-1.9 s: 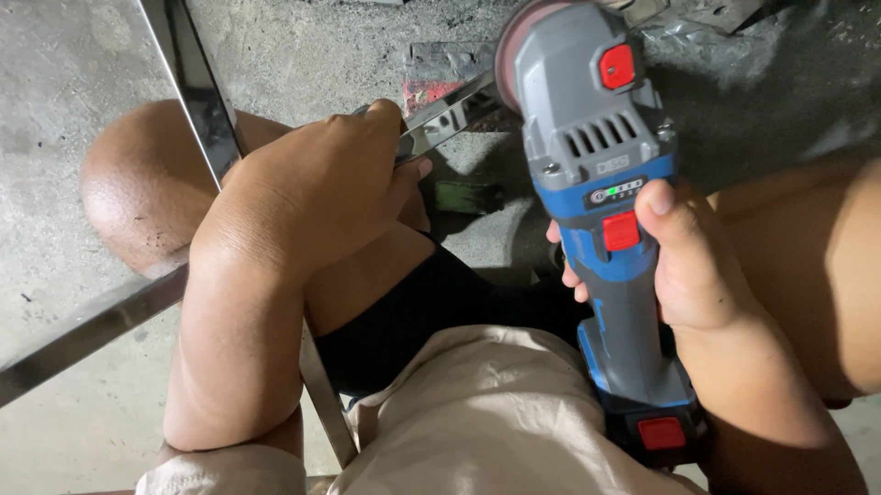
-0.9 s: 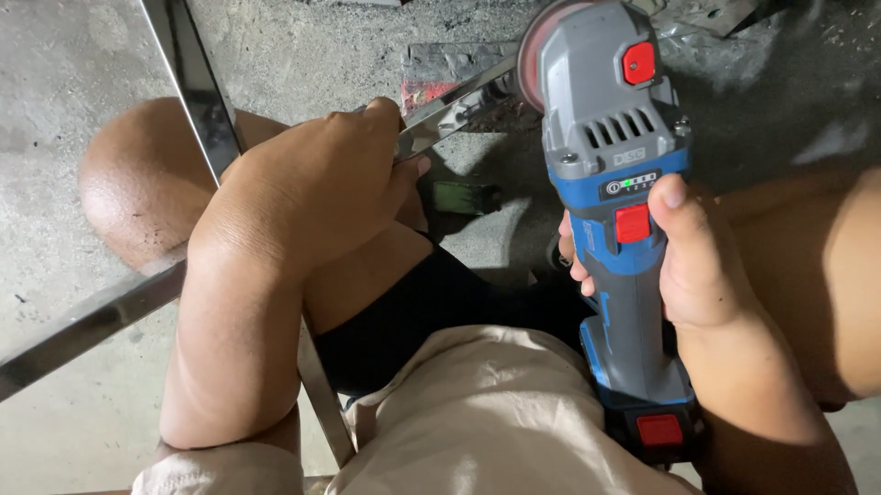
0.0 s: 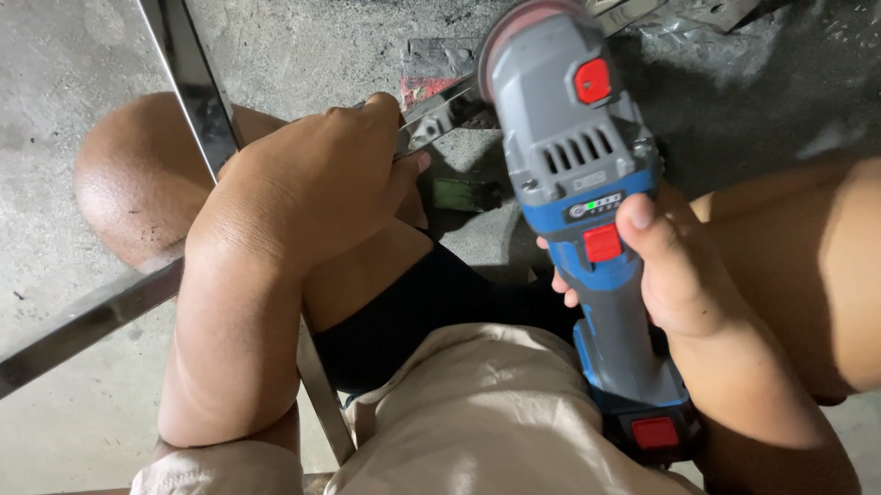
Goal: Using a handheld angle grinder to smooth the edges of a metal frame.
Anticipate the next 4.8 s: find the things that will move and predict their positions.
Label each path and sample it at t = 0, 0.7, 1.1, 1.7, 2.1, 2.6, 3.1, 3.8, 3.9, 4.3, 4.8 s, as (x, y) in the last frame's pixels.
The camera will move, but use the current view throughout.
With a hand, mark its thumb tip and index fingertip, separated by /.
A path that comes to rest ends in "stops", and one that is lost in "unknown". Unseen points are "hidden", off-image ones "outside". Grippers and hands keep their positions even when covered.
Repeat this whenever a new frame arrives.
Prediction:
blue and gray cordless angle grinder: (596, 226) (637, 193) (626, 199) (626, 204) (645, 193) (629, 208) (615, 218) (642, 195) (633, 202) (588, 245) (592, 243)
right hand: (632, 210)/(560, 193) (686, 171)/(586, 180) (669, 180)/(582, 185) (666, 190)/(583, 187) (691, 173)/(596, 179) (671, 194)/(583, 192) (652, 207)/(577, 182) (688, 179)/(595, 197) (675, 186)/(589, 190) (625, 239)/(565, 180) (625, 240)/(566, 201)

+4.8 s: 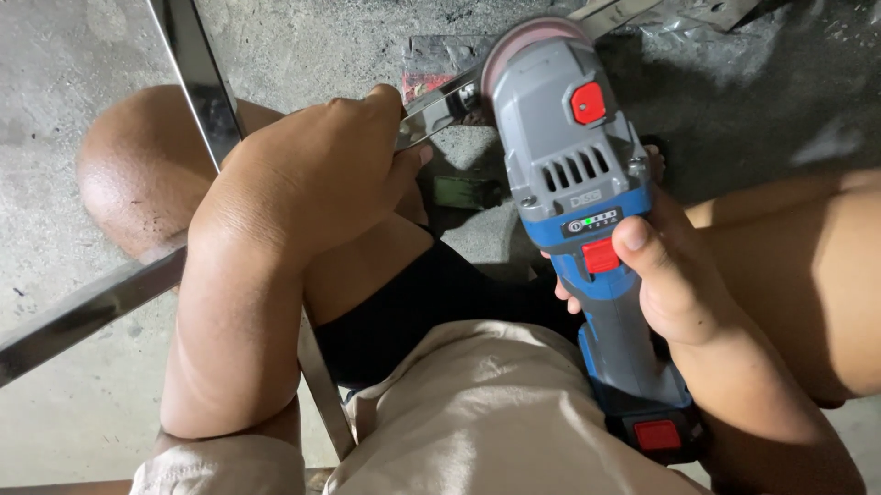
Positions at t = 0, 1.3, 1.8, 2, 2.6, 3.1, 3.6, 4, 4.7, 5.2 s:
blue and gray cordless angle grinder: (595, 238) (593, 231) (614, 215) (592, 231) (589, 232) (601, 221) (607, 219) (584, 235) (591, 231) (590, 232)
right hand: (628, 234)/(568, 196) (630, 220)/(561, 191) (654, 203)/(579, 188) (633, 218)/(569, 169) (628, 218)/(562, 174) (640, 209)/(571, 187) (651, 204)/(571, 184) (623, 222)/(557, 188) (633, 219)/(563, 174) (635, 220)/(560, 190)

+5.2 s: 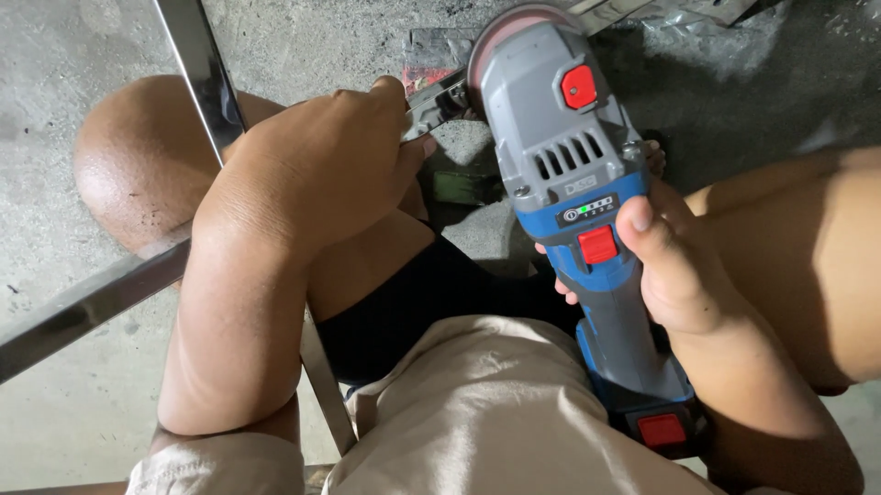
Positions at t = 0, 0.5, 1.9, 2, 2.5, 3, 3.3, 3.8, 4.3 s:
blue and gray cordless angle grinder: (589, 227) (639, 197) (585, 227) (594, 219) (586, 224) (602, 207) (587, 222) (586, 224) (632, 195)
right hand: (634, 215)/(558, 185) (698, 175)/(589, 167) (625, 214)/(555, 189) (638, 206)/(566, 174) (631, 208)/(558, 185) (646, 191)/(573, 175) (631, 204)/(559, 179) (625, 213)/(559, 184) (686, 172)/(589, 170)

